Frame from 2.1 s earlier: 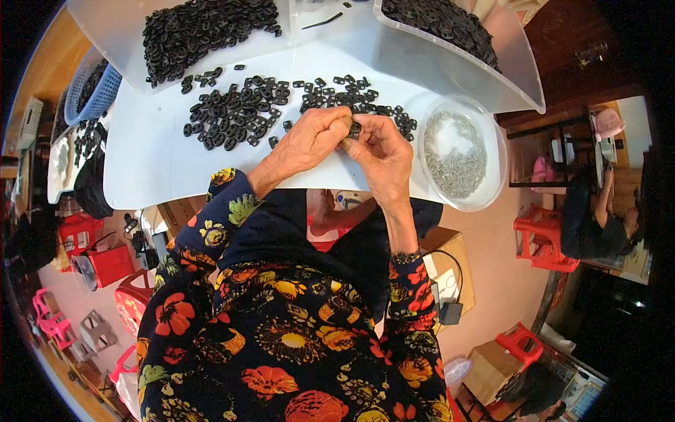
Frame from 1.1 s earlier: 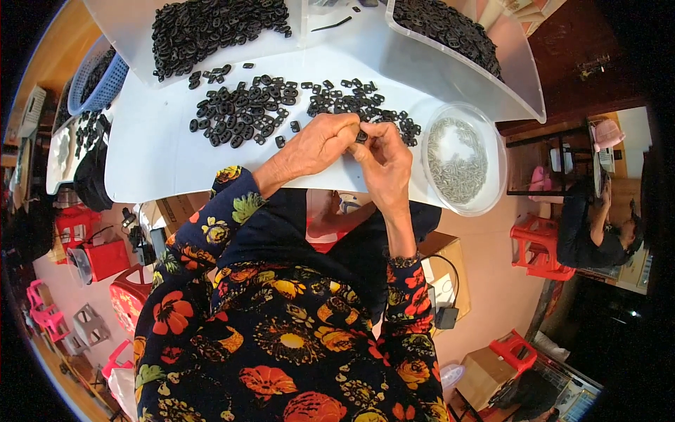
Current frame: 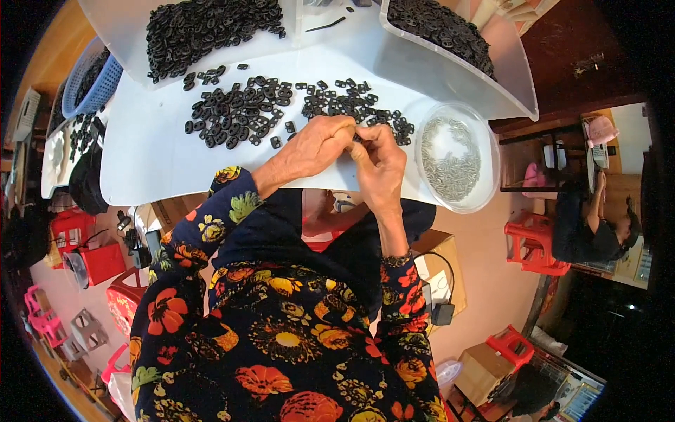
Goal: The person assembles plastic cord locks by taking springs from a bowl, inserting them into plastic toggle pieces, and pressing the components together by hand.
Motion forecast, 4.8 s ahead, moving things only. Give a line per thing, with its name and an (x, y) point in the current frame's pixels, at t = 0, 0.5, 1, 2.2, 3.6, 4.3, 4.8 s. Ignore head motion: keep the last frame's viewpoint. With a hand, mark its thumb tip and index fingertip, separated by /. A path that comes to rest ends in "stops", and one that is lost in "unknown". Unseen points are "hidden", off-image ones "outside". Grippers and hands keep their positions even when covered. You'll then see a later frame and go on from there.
small black plastic toggle insert: (301, 85) (301, 85) (301, 85) (306, 85) (329, 126) (323, 137) (325, 140)
left hand: (350, 129)/(339, 139) (351, 126)/(340, 135) (356, 131)/(348, 142) (346, 161)/(340, 165) (321, 132)/(327, 132) (317, 137)/(324, 138) (319, 138)/(325, 142)
right hand: (346, 142)/(357, 135) (366, 131)/(360, 122) (367, 132)/(363, 120) (315, 85)/(311, 75) (335, 132)/(334, 122) (430, 130)/(427, 125) (439, 138)/(435, 131)

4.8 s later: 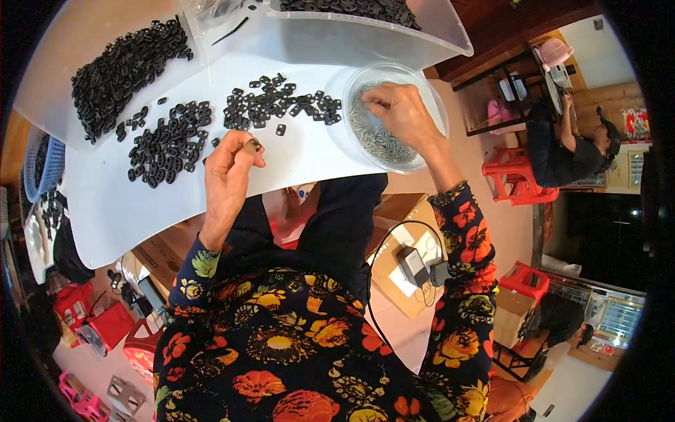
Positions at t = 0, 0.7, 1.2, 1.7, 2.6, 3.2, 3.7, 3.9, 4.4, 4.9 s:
small metal springs: hidden hidden (277, 132) (269, 135) (263, 134) (259, 135) hidden hidden hidden hidden
left hand: (249, 145)/(256, 147) (256, 148)/(260, 147) (257, 148)/(262, 149) (258, 149)/(261, 150) (261, 149)/(265, 148) (256, 148)/(262, 145) (255, 147)/(261, 147) (257, 146)/(263, 146) (203, 114)/(206, 105) (203, 97)/(207, 93)
right hand: (375, 104)/(369, 99) (379, 99)/(379, 95) (277, 131)/(275, 125) (271, 131)/(272, 119) (266, 133)/(270, 139) (259, 131)/(263, 136) (262, 126)/(265, 134) (262, 127)/(264, 133) (268, 134)/(267, 132) (265, 137)/(266, 134)

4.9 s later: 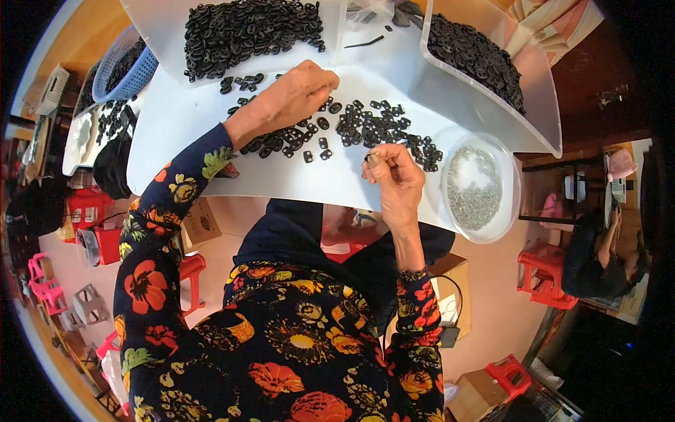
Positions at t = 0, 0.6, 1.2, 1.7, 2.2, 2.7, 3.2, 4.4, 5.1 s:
small black plastic toggle insert: (368, 159) (366, 159) (382, 154) (378, 154) (371, 154) (375, 154) (382, 152) stops
black oval cord lock housing: hidden hidden (361, 142) (366, 148) (369, 139) (379, 143) stops
left hand: (325, 94)/(329, 92) (334, 111)/(334, 106) (354, 143)/(358, 149) (361, 152)/(365, 147) (363, 135)/(373, 134) (371, 140)/(380, 132) (379, 133)/(384, 127) (376, 142)/(370, 152) (375, 138)/(369, 151)
right hand: (372, 157)/(372, 155) (371, 158)/(372, 155) (386, 153)/(383, 149) (385, 153)/(382, 148) (377, 154)/(378, 142) (379, 155)/(388, 139) (386, 153)/(394, 138) stops

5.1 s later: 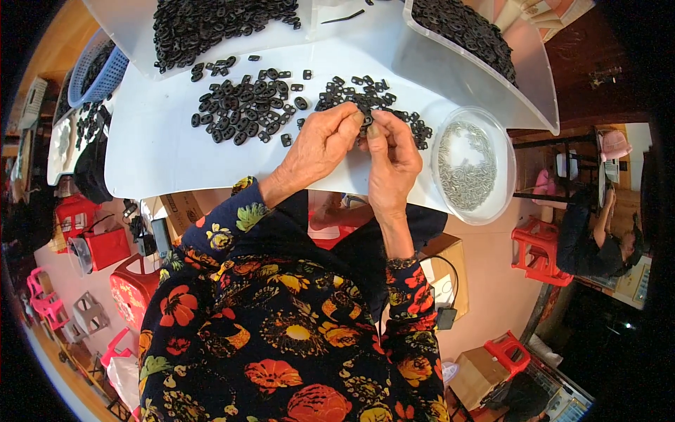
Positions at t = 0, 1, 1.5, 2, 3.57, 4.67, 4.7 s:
small black plastic toggle insert: (364, 131) (366, 138) (367, 141) (369, 144) (372, 138) hidden hidden
black oval cord lock housing: (367, 120) (368, 132) (369, 136) (370, 139) (373, 133) hidden hidden
left hand: (358, 116)/(352, 130) (364, 123)/(354, 140) (364, 128)/(350, 143) (366, 132)/(352, 145) (367, 129)/(356, 136) (384, 408)/(412, 391) (386, 391)/(416, 373)
right hand: (369, 132)/(379, 114) (359, 148)/(366, 123) (357, 149)/(368, 128) (358, 149)/(371, 133) (366, 143)/(373, 125) (328, 73)/(320, 63) (328, 74)/(320, 64)

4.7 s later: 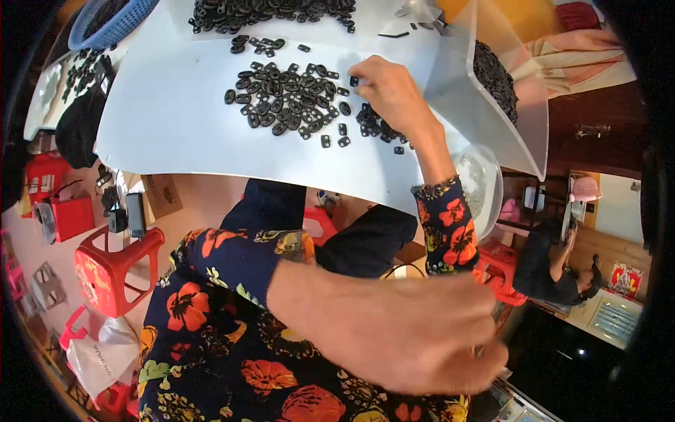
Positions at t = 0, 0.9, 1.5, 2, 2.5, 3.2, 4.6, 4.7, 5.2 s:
small black plastic toggle insert: (354, 81) (378, 132) (387, 150) (387, 149) (386, 153) (385, 152) (375, 162) stops
left hand: (450, 360)/(477, 337) (364, 148)/(364, 148) (380, 152)/(379, 150) (375, 151)/(377, 150) (378, 153)/(377, 152) (375, 151)/(380, 149) (370, 161)/(374, 161) stops
right hand: (358, 84)/(352, 72) (384, 126)/(384, 121) (392, 152)/(392, 150) (391, 155)/(394, 144) (390, 155)/(390, 149) (403, 166)/(398, 159) (460, 165)/(460, 166) (461, 166)/(463, 167) (407, 167)/(406, 159)

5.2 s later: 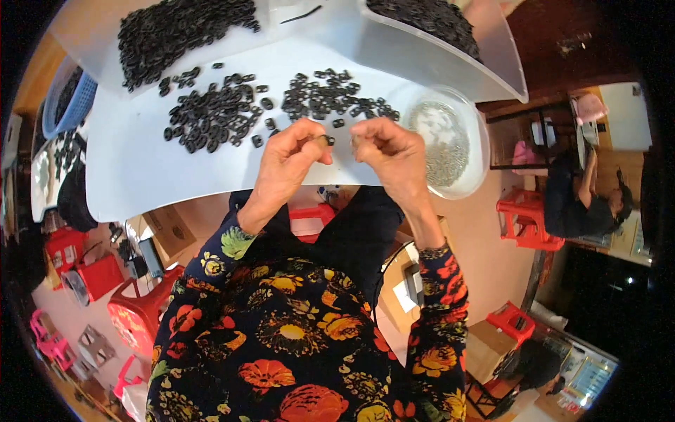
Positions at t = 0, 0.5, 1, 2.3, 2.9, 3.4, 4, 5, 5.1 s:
small metal springs: (353, 141) (333, 141) (333, 140) (330, 138) hidden hidden hidden hidden hidden
left hand: (319, 143)/(324, 141) (320, 147)/(322, 150) (320, 149)/(322, 152) (323, 147)/(324, 145) (322, 145)/(325, 143) (277, 120)/(283, 109) (250, 99)/(265, 85) (303, 131)/(314, 116) (311, 135)/(323, 120)
right hand: (359, 139)/(354, 130) (337, 134)/(334, 123) (336, 137)/(335, 122) (332, 133)/(331, 136) (333, 134)/(331, 138) (333, 135)/(333, 134) (335, 138)/(335, 135) (339, 137)/(335, 127) (338, 135)/(334, 124)

